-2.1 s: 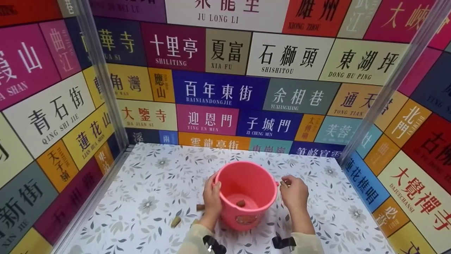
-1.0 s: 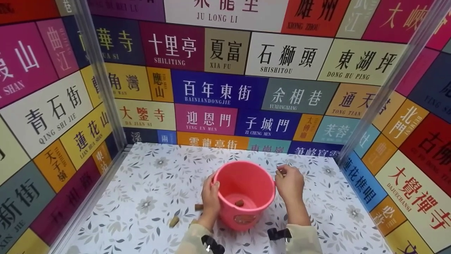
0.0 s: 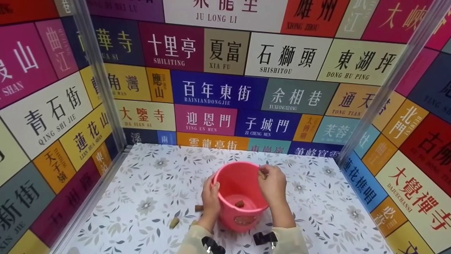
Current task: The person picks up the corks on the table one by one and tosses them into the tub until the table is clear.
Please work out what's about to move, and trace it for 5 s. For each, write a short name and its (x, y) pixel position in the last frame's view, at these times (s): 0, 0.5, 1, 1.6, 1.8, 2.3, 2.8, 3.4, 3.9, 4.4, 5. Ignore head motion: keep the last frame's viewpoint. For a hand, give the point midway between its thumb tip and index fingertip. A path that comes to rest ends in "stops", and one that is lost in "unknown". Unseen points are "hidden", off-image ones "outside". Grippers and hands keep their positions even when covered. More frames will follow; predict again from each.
olive-brown cork: (261, 174) (252, 175) (250, 176) (249, 176) (249, 178) (231, 196) stops
right hand: (263, 167) (254, 169) (252, 169) (251, 170) (250, 171) (260, 170) (289, 167) (277, 167) (273, 170) stops

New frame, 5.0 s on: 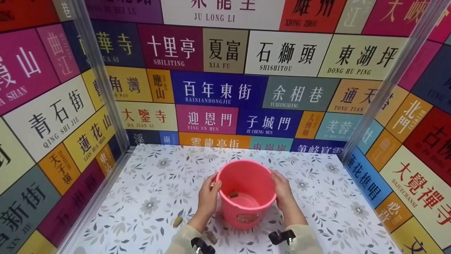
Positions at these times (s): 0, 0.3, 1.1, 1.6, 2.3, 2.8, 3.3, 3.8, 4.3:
left hand: (224, 173) (218, 174) (200, 185) (187, 193) (184, 209) (186, 214) (186, 216) (186, 216) (184, 212)

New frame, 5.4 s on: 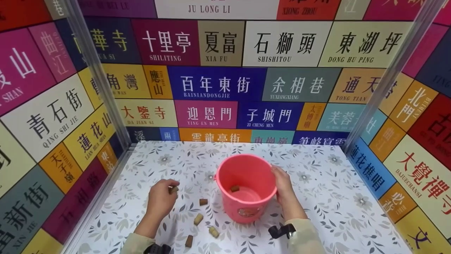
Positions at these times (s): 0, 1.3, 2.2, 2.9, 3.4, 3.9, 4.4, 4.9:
light tan cork: (173, 189) (196, 172) (209, 166) (226, 164) (236, 166) (243, 169) (246, 169) (249, 171)
left hand: (182, 184) (205, 165) (218, 161) (235, 160) (243, 162) (250, 164) (255, 165) (258, 168)

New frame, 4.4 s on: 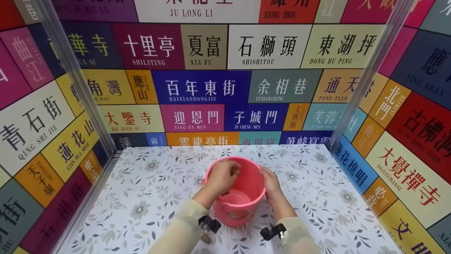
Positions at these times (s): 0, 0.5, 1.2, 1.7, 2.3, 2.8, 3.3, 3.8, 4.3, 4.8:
left hand: (243, 167) (246, 170) (241, 173) (231, 175) (220, 180) (208, 187) (202, 203) (200, 214) (196, 225) (194, 230)

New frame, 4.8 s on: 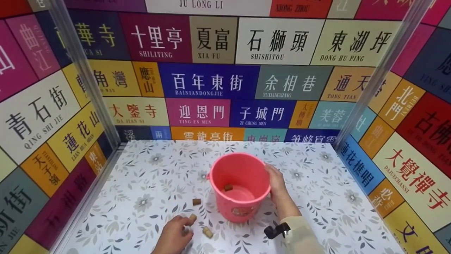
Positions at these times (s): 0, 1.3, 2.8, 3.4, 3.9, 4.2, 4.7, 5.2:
dark brown cork: hidden (186, 237) (185, 235) (185, 228) (188, 217) (193, 209) (200, 201) (203, 193)
left hand: (198, 225) (195, 235) (192, 234) (193, 227) (197, 216) (201, 209) (209, 200) (211, 190)

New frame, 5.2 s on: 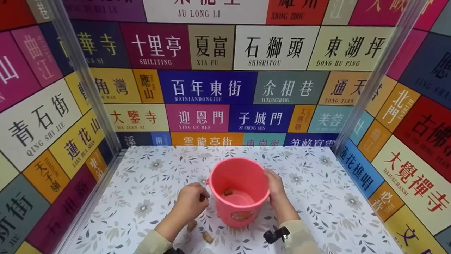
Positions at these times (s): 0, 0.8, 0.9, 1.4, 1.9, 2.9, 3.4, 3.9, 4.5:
dark brown cork: (202, 198) (213, 183) (216, 180) (227, 174) (237, 172) (244, 171) (245, 170) (238, 200) (238, 200)
left hand: (211, 195) (222, 180) (225, 178) (235, 172) (244, 171) (252, 171) (252, 171) (252, 170) (244, 169)

